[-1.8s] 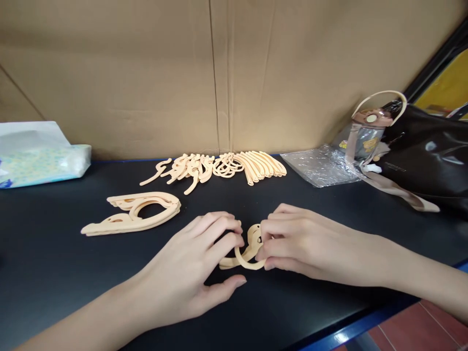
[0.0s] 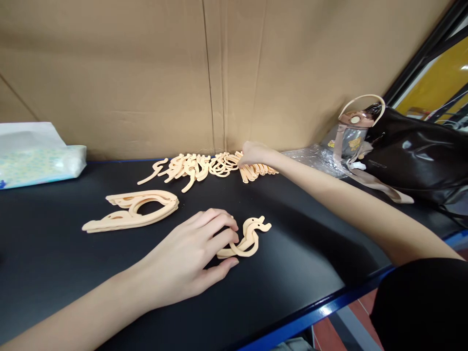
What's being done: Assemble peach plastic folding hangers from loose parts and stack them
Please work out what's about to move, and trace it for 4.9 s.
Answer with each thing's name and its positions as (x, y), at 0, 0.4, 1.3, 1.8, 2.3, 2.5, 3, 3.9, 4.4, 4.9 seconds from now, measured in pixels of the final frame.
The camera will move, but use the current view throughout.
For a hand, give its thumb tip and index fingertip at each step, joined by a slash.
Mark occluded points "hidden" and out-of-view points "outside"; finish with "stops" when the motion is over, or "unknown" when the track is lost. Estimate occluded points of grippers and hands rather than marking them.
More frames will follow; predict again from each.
peach hanger hook: (241, 253) (242, 254) (240, 258) (240, 257) (244, 223) (258, 185) (259, 205) (232, 215) (238, 187) (242, 193)
peach curved hanger arm: hidden (234, 153) (234, 204) (236, 207) (230, 214) (239, 210) (192, 238) (222, 241) (229, 239) (230, 232)
peach curved hanger arm: hidden (235, 148) (237, 198) stops
peach notched hanger extension: (249, 238) (249, 238) (266, 266) stops
peach notched hanger extension: (246, 235) (247, 235) (260, 258) stops
left hand: (233, 253)/(238, 249) (232, 254)/(240, 251) (211, 213)/(215, 211) (217, 223)/(216, 216) (215, 214)/(207, 218) (212, 202)/(207, 206) (213, 195)/(219, 204) (240, 239)/(227, 256) (235, 237)/(232, 258) (231, 235)/(225, 255)
right hand: (244, 169)/(246, 164) (245, 162)/(243, 147) (256, 213)/(260, 215) (251, 281)/(263, 264) (256, 235)/(262, 236) (260, 198)/(262, 197) (257, 190)/(257, 190) (240, 238)/(239, 238) (245, 221)/(237, 209) (243, 225)/(246, 220)

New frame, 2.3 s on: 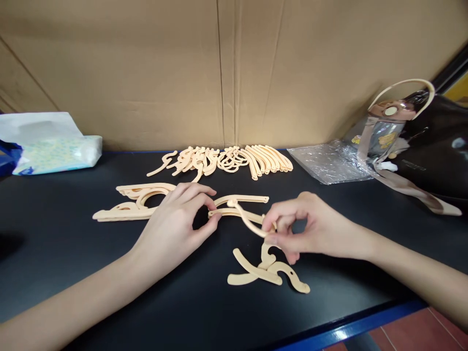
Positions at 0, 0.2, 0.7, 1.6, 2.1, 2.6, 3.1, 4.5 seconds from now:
peach hanger hook: (250, 225) (269, 184) (268, 207) (238, 215) (245, 185) (249, 193) (235, 196) (250, 202)
peach curved hanger arm: (235, 213) (245, 210) (193, 238) (226, 242) (233, 241) (235, 234) (236, 234) (158, 249)
left hand: (220, 212)/(212, 215) (217, 200)/(211, 203) (218, 193)/(224, 202) (245, 242)/(230, 259) (240, 239)/(236, 260) (236, 237)/(228, 258) (237, 239)/(227, 256) (236, 227)/(223, 243)
right hand: (263, 241)/(269, 242) (269, 200)/(272, 198) (266, 190)/(266, 190) (245, 243)/(243, 241) (252, 224)/(243, 210) (249, 228)/(253, 223) (247, 230)/(247, 225) (243, 228)/(244, 232)

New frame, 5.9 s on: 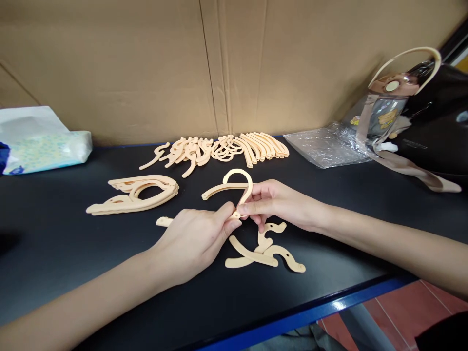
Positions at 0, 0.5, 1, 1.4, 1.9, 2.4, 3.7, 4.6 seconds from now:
peach hanger hook: (248, 179) (228, 171) (203, 160) (208, 163) (219, 179) (224, 183) (223, 173) (238, 167)
peach curved hanger arm: (166, 222) (216, 201) (184, 215) (188, 219) (188, 230) (186, 237) (196, 228) (226, 212)
peach curved hanger arm: (230, 186) (230, 186) (233, 191) (247, 187) (246, 196) (246, 205) (245, 205) (265, 183)
left hand: (236, 219)/(223, 232) (229, 205)/(225, 209) (213, 186)/(210, 198) (216, 191)/(217, 197) (219, 198)/(225, 212) (224, 202)/(232, 221) (223, 211)/(231, 207) (223, 220)/(234, 207)
right hand: (233, 216)/(240, 216) (237, 199)/(243, 205) (253, 184)/(252, 189) (244, 193)/(248, 186) (248, 201)/(255, 203) (246, 213)/(252, 208) (239, 215)/(256, 212) (263, 185)/(281, 185)

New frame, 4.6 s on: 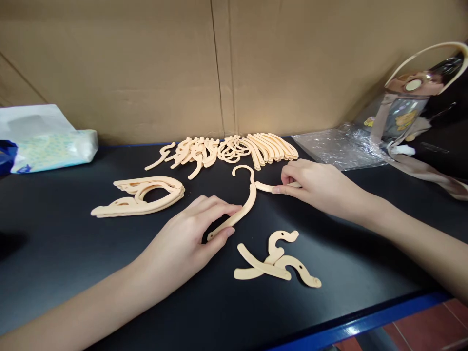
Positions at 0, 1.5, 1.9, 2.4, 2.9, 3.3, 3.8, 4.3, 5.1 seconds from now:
peach hanger hook: (249, 170) (254, 170) (254, 170) (254, 170) (253, 166) (251, 167) (268, 156) (275, 156) (276, 153)
peach curved hanger arm: (235, 217) (246, 209) (246, 209) (246, 209) (239, 211) (236, 214) (233, 219) stops
peach curved hanger arm: (278, 188) (291, 183) (291, 183) (291, 183) (301, 173) (296, 175) (306, 187) stops
peach notched hanger extension: (279, 268) (269, 282) (253, 235) (257, 234) (220, 211) (195, 213) (199, 223) (204, 226) (204, 226)
left hand: (232, 226)/(244, 212) (245, 278)/(244, 288) (223, 240)/(222, 252) (247, 247)/(239, 249) (213, 218)/(203, 233) (185, 216)/(179, 235) (212, 232)/(189, 235) (216, 231)/(197, 237) (214, 230)/(195, 237)
right hand: (273, 188)/(293, 189) (307, 303)/(309, 290) (277, 234)/(279, 238) (246, 257)/(259, 240) (249, 211)/(251, 210) (250, 212)/(248, 208) (250, 215)/(251, 215) (251, 216)/(254, 214) (252, 217)/(255, 215)

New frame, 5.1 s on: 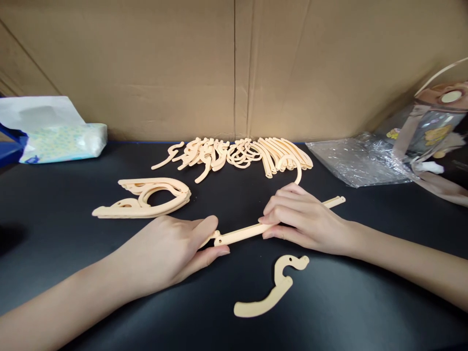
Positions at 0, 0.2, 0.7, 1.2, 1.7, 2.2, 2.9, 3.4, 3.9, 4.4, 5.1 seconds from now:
peach hanger hook: (296, 164) (293, 167) (291, 171) (286, 176) (286, 175) (286, 175) (281, 176) (278, 177) (284, 179) (288, 185) (279, 193)
peach curved hanger arm: (244, 234) (244, 234) (244, 233) (245, 233) (247, 242) (248, 231) (250, 235) (250, 241) (249, 241) (245, 236) (250, 223)
peach curved hanger arm: (329, 204) (330, 204) (330, 204) (329, 204) (324, 197) (313, 187) (307, 180) (296, 176) (304, 176) (332, 204) (288, 213)
peach notched hanger extension: (210, 237) (213, 236) (214, 239) (205, 246) (153, 212) (224, 198) (247, 202) (255, 222) (260, 231) hidden hidden
left hand: (221, 245)/(200, 250) (222, 246)/(199, 251) (223, 244)/(200, 255) (219, 242)/(200, 252) (200, 251)/(208, 253) (201, 231)/(226, 232) (228, 251)/(248, 212) (223, 256)/(261, 227) (223, 252)/(256, 233) (221, 237)/(241, 230) (217, 220)/(230, 220)
right hand: (265, 233)/(267, 230) (265, 235)/(268, 232) (265, 236)/(268, 233) (265, 236)/(268, 234) (263, 245)/(268, 227) (260, 240)/(258, 194) (258, 245)/(253, 190) (256, 255)/(256, 209) (261, 240)/(267, 225) (262, 242)/(265, 235) (271, 232)/(279, 207)

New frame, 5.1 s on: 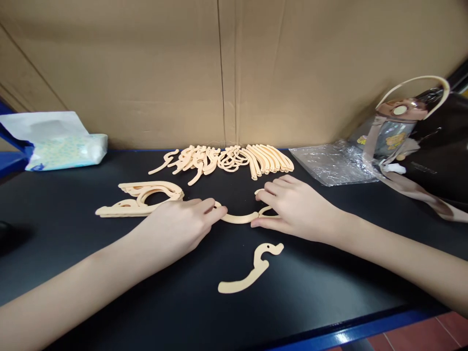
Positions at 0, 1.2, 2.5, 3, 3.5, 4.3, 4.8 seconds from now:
peach hanger hook: (260, 192) (234, 213) hidden (219, 203) (217, 200) (218, 207) (220, 206)
peach curved hanger arm: (234, 218) (212, 206) (235, 201) (213, 198) (209, 196) (206, 192) (207, 191)
peach curved hanger arm: (266, 209) (238, 228) (239, 224) (246, 231) (239, 230) (245, 235) (246, 238)
peach notched hanger extension: (257, 270) (257, 270) (276, 224) (280, 227) (276, 237) (275, 244) (281, 246)
left hand: (205, 216)/(218, 217) (229, 219)/(229, 199) (242, 228)/(242, 220) (236, 232)/(238, 232) (237, 233)/(241, 234) (243, 239)/(255, 232) (245, 241)/(254, 240)
right hand: (252, 225)/(261, 205) (262, 281)/(251, 255) (281, 228)/(280, 230) (277, 232)/(275, 234) (275, 248)/(272, 245) (278, 250)/(277, 254) (285, 252)/(282, 260)

